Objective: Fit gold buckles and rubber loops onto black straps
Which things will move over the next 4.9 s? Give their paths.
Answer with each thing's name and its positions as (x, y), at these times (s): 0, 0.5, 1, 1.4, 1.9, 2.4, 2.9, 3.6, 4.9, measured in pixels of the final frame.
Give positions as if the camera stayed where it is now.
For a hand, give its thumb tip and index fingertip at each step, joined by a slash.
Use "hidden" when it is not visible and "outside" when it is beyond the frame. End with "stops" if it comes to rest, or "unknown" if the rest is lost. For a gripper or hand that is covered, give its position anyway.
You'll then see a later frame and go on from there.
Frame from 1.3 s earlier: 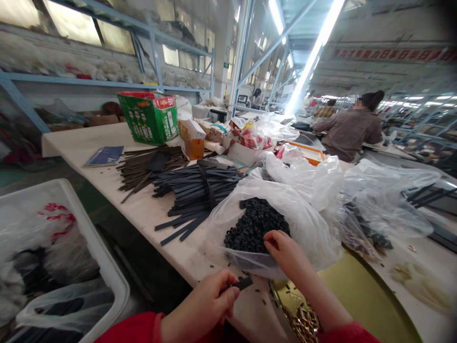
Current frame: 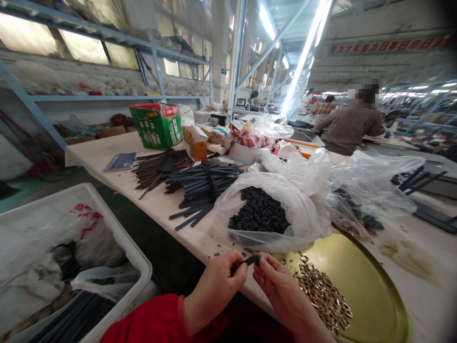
black strap: (248, 261) (246, 271) (244, 279) (246, 283) (249, 278) (241, 291) (242, 304) (245, 312) hidden
gold buckle: hidden hidden hidden hidden (242, 276) (250, 294) (264, 301) (268, 312) hidden
black rubber loop: (258, 259) (254, 267) (253, 277) (253, 282) (250, 280) (244, 293) (248, 307) (249, 314) hidden
left hand: (245, 266)/(245, 276) (244, 273)/(240, 280) (244, 283)/(242, 295) (247, 286)/(248, 300) (244, 286)/(248, 276) (247, 297)/(240, 291) (249, 313)/(252, 307) (247, 320)/(246, 334) (204, 214)/(203, 214)
right hand: (260, 259)/(260, 256) (256, 267)/(255, 267) (256, 277)/(253, 281) (255, 284)/(254, 281) (259, 278)/(250, 280) (252, 299)/(256, 304) (254, 296)/(257, 298) (255, 308)/(250, 308) unknown

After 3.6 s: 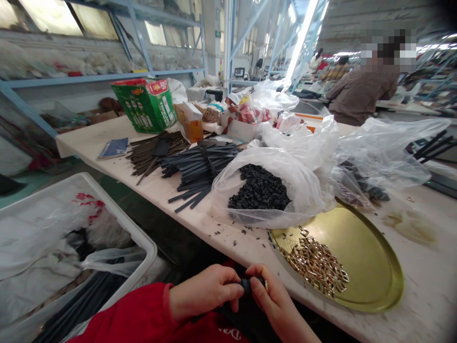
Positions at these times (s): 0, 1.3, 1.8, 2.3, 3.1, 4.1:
black strap: (241, 285) hidden (229, 225) stops
gold buckle: (265, 283) hidden (270, 241) stops
black rubber loop: (246, 285) hidden (261, 237) stops
black strap: hidden hidden (212, 225) (197, 238) (212, 229) (221, 248)
left hand: (243, 292)/(243, 304) (200, 196)/(199, 196) (214, 239)/(220, 237) (207, 208)/(214, 212) (219, 221)/(228, 215) (232, 234)/(242, 235)

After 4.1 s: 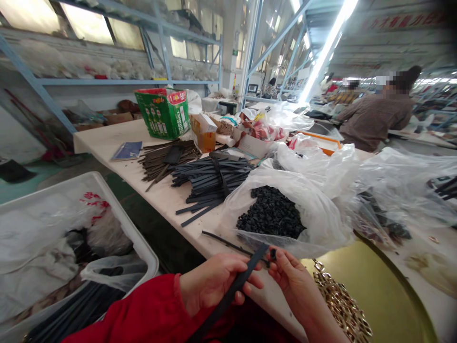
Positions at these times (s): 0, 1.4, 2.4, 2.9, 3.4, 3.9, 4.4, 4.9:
black strap: (239, 282) hidden (263, 292) (259, 278) (253, 295) (257, 314) (249, 307) (249, 298)
left hand: (252, 268)/(261, 268) (247, 302)/(240, 308) (258, 301)/(261, 300) (262, 286)/(262, 288) (264, 293)/(264, 294) (271, 311)/(270, 312) (263, 301)/(265, 301) (260, 292)/(264, 291)
right hand: (275, 252)/(271, 248) (262, 323)/(254, 313) (264, 293)/(253, 296) (313, 274)/(310, 276) (330, 295)/(327, 301) (317, 280)/(313, 280) (309, 276)/(306, 273) (312, 274)/(307, 272)

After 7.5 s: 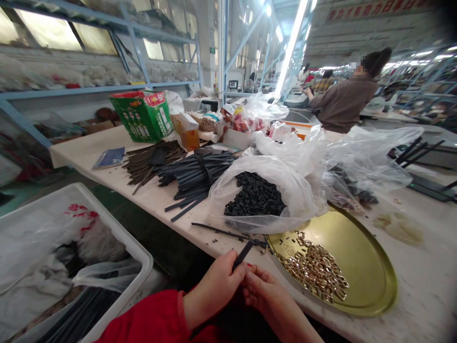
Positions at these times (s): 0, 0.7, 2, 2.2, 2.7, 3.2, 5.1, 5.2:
black strap: (241, 256) (240, 266) (242, 258) (240, 261) (240, 265) (242, 267) (234, 260) (230, 262)
gold buckle: hidden hidden hidden (248, 281) (251, 277) (253, 274) (238, 299) (236, 300)
left hand: (245, 264)/(244, 270) (246, 274)/(245, 280) (248, 269)/(245, 277) (250, 269)/(244, 280) (252, 272)/(247, 286) (249, 269)/(250, 281) (236, 210)/(241, 213) (235, 211)/(239, 213)
right hand: (246, 273)/(243, 275) (243, 288)/(246, 295) unknown

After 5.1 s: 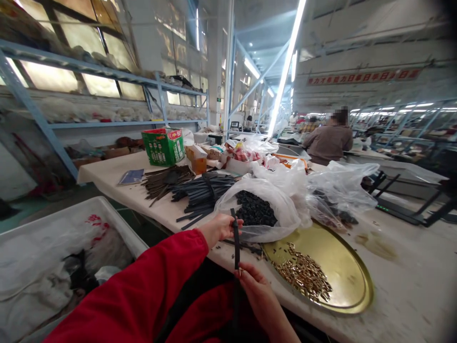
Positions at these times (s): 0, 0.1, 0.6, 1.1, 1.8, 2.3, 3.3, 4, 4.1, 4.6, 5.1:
black strap: (236, 250) (233, 252) (234, 260) (236, 261) (238, 258) (238, 266) (234, 268) (254, 248) (255, 253) stops
gold buckle: (239, 272) (237, 273) (247, 265) (248, 265) (247, 269) (246, 273) (249, 275) (256, 265) stops
left hand: (238, 215)/(242, 219) (238, 217)/(240, 219) (239, 220)/(241, 218) (239, 221)/(241, 219) (240, 223)/(244, 220) (241, 224)/(244, 225) (238, 225)/(242, 225) (257, 255)/(252, 260) (259, 258)/(254, 262) (260, 261)/(258, 265) (257, 261)/(255, 266)
right hand: (243, 273)/(241, 266) (241, 274)/(237, 266) (250, 267)/(247, 260) (251, 267)/(246, 261) (252, 269)/(248, 264) (250, 273)/(246, 268) (252, 273)/(248, 269) (258, 265)/(258, 262) (259, 265)/(258, 260) (259, 264)/(257, 260) (260, 270)/(259, 267)

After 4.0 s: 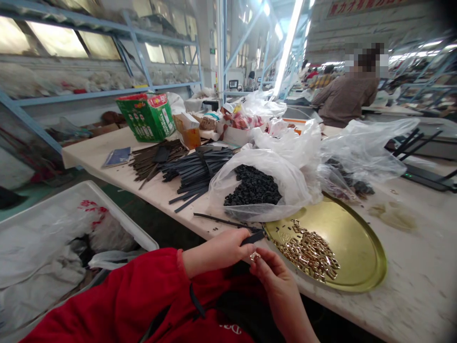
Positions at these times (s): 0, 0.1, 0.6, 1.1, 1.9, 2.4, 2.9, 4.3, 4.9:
black strap: (252, 238) (253, 243) (253, 244) (251, 246) (251, 247) (253, 247) (252, 248) (256, 252) (257, 252)
gold buckle: (253, 256) (255, 258) (256, 258) (256, 259) (260, 260) (264, 260) (259, 261) (263, 264) (263, 260)
left hand: (255, 247)/(249, 251) (257, 251)/(252, 254) (259, 254)/(256, 258) (254, 254)/(252, 260) (255, 255)/(254, 262) (258, 256)/(255, 263) (256, 258)/(255, 266) (262, 259)/(260, 267) (261, 261)/(258, 267)
right hand: (257, 259)/(257, 251) (257, 258)/(257, 250) (257, 258)/(255, 250) (258, 263)/(258, 258) (265, 271)/(259, 266) (266, 272)/(259, 268) (263, 272)/(257, 266) (266, 271)/(262, 269) (263, 263)/(263, 265)

